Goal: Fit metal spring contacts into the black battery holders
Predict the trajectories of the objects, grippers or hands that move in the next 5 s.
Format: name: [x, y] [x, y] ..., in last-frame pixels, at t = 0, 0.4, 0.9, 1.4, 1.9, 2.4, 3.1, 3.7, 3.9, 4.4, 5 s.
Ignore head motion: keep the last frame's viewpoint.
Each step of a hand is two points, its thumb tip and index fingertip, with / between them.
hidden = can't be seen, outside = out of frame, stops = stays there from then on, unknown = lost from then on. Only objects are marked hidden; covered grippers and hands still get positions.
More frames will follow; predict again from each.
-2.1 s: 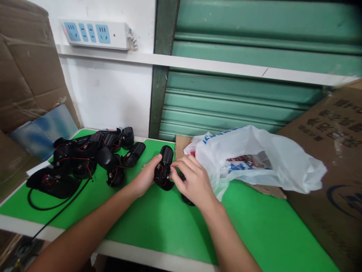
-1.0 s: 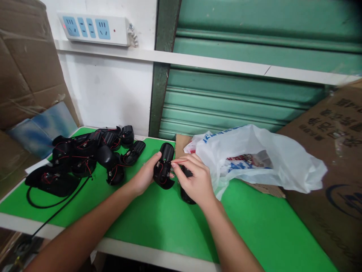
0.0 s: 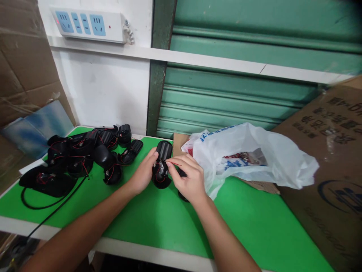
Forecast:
left hand: [161, 152]/[166, 152] [165, 162]/[163, 156] [169, 163]/[162, 150] [169, 160]/[161, 141] [166, 159]/[160, 136] [165, 159]/[159, 136] [164, 159]/[159, 137] [163, 160]/[159, 139] [164, 161]/[159, 138] [159, 161]/[160, 137] [162, 151]/[165, 140]
right hand: [170, 163]/[163, 163] [168, 165]/[161, 162] [169, 165]/[161, 161] [172, 160]/[171, 146] [168, 161]/[167, 145] [166, 160]/[167, 143] [165, 161]/[167, 145] [165, 161]/[167, 147] [165, 162]/[168, 146] [170, 161]/[172, 148] [170, 161]/[168, 161]

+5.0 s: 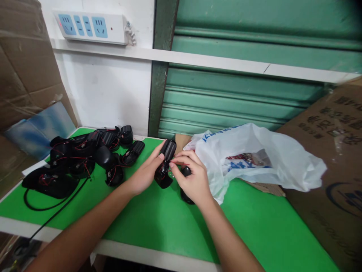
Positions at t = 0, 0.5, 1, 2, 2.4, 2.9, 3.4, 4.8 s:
black battery holder with red wires: [165, 162] [165, 165] [166, 165] [166, 163] [166, 162] [170, 161] [173, 161] [175, 163]
left hand: [165, 152]/[167, 140] [165, 155]/[169, 145] [168, 157]/[171, 146] [166, 155]/[169, 145] [166, 156]/[167, 143] [170, 166]/[174, 146] [172, 169]/[178, 148] [173, 169]/[179, 149]
right hand: [172, 162]/[170, 162] [173, 164]/[169, 165] [172, 165]/[167, 166] [172, 162]/[168, 163] [173, 162]/[169, 161] [174, 167]/[171, 171] stops

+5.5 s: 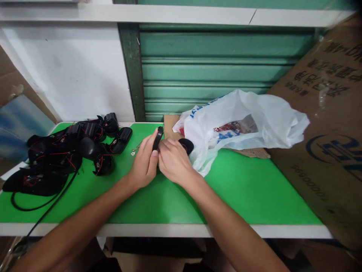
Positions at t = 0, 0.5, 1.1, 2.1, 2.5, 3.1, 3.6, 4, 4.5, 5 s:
black battery holder with red wires: [157, 144] [153, 149] [151, 152] [149, 149] stops
left hand: [156, 152]/[159, 130] [154, 142]/[154, 128] [152, 141]/[156, 132] [149, 137]/[153, 130] [150, 139]/[154, 130] [148, 141]/[155, 135] [153, 147]/[152, 138] [156, 146]/[151, 136] [153, 149]/[151, 137] [153, 149]/[151, 137]
right hand: [158, 150]/[156, 152] [158, 150]/[160, 153] [158, 151]/[158, 157] [157, 148]/[158, 152] [157, 149]/[157, 155] [157, 147]/[158, 152] [155, 146]/[152, 146] [154, 148]/[149, 147] [155, 147]/[154, 149] [154, 149]/[153, 151]

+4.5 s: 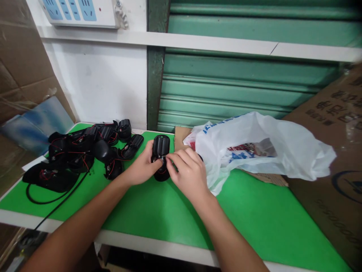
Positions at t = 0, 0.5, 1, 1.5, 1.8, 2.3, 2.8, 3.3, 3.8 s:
left hand: [166, 159]/[164, 146] [165, 159]/[164, 147] [166, 156]/[164, 143] stops
right hand: [168, 157]/[166, 159] [166, 159]/[165, 161] [168, 158]/[163, 160] [170, 156]/[171, 141] [169, 155]/[168, 141] stops

